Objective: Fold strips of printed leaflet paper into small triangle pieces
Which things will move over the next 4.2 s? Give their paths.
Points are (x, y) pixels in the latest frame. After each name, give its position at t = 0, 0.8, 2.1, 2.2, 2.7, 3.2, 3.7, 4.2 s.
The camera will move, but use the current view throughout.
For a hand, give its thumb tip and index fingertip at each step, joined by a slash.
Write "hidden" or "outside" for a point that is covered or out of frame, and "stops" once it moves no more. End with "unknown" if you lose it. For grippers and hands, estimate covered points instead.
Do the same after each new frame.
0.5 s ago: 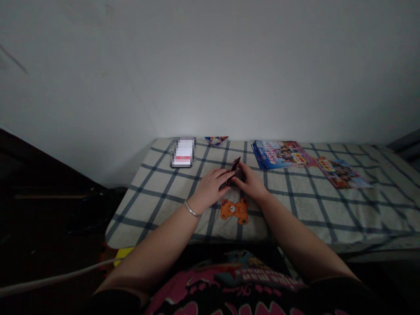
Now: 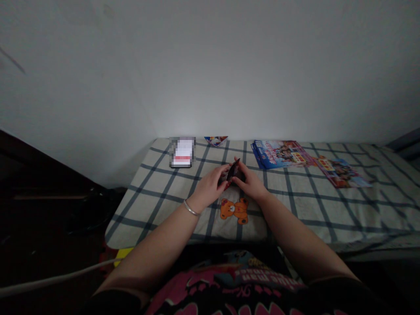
left hand: (226, 183)/(230, 167) (221, 176)/(228, 168) (217, 177)/(225, 174) (217, 178)/(224, 174) (226, 182)/(226, 173) stops
right hand: (233, 179)/(233, 158) (236, 176)/(228, 164) (238, 181)/(235, 181) (238, 181)/(233, 181) (238, 181)/(233, 182) (231, 186)/(232, 180) stops

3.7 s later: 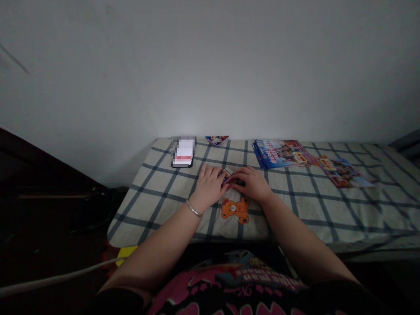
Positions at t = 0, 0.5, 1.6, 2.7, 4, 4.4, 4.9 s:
left hand: (227, 185)/(227, 175) (229, 184)/(227, 173) (229, 185)/(226, 172) (229, 184)/(225, 173) (218, 187)/(219, 178) (222, 187)/(224, 175) (225, 190)/(227, 178)
right hand: (231, 185)/(230, 179) (234, 181)/(231, 178) (233, 178)/(229, 170) (238, 180)/(239, 182) (235, 184)/(235, 176) (236, 182)/(235, 175) (236, 184)/(241, 181)

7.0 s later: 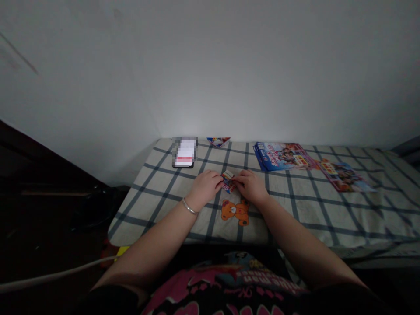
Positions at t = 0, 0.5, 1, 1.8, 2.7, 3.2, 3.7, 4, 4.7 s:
left hand: (223, 183)/(222, 182) (224, 181)/(221, 181) (222, 179)/(219, 180) (221, 178)/(222, 177) (225, 178)/(223, 175) stops
right hand: (234, 181)/(230, 181) (232, 179)/(230, 180) (235, 177)/(234, 175) (232, 179)/(230, 174) (230, 179)/(229, 172) (229, 178)/(229, 172) (232, 182)/(229, 180) (233, 183)/(228, 181) (236, 183)/(232, 184)

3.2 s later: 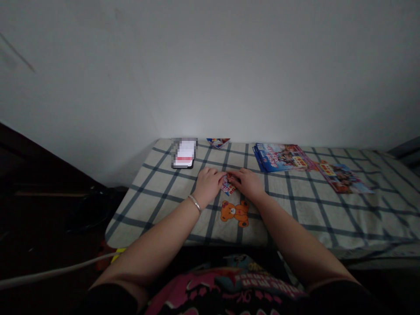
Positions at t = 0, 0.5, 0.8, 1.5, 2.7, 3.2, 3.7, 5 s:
right hand: (229, 179)/(229, 173) (231, 183)/(228, 181) (232, 184)/(228, 182) (235, 184)/(231, 185) (240, 183)/(235, 178) (239, 182)/(236, 182) (239, 181)/(238, 182) (241, 179)/(238, 179)

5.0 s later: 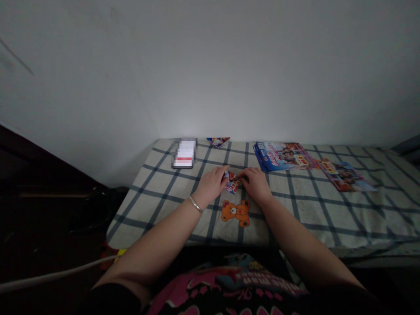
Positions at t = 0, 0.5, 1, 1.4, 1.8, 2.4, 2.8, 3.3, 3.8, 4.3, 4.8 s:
left hand: (227, 178)/(229, 169) (228, 184)/(230, 183) (230, 180)/(226, 184) (227, 174)/(225, 177) (228, 173)/(225, 175) (228, 174)/(229, 174) (230, 174)/(228, 171) (233, 178)/(231, 175) (232, 180)/(231, 175) (231, 179)/(229, 179) (231, 179)/(229, 179)

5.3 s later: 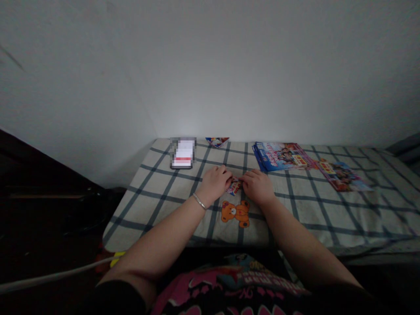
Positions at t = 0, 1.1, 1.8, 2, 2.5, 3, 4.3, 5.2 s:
left hand: (231, 179)/(229, 180) (231, 178)/(229, 177) (225, 181)/(231, 177) (224, 182)/(230, 177) (217, 181)/(224, 174) (224, 191)/(225, 188) (219, 185)/(218, 187) (220, 187)/(227, 177)
right hand: (243, 182)/(239, 182) (247, 180)/(242, 182) (235, 187)/(229, 184) (233, 188)/(229, 185) (235, 188)/(227, 184) (235, 186)/(227, 184) (250, 177)/(243, 180) (234, 180)/(235, 180)

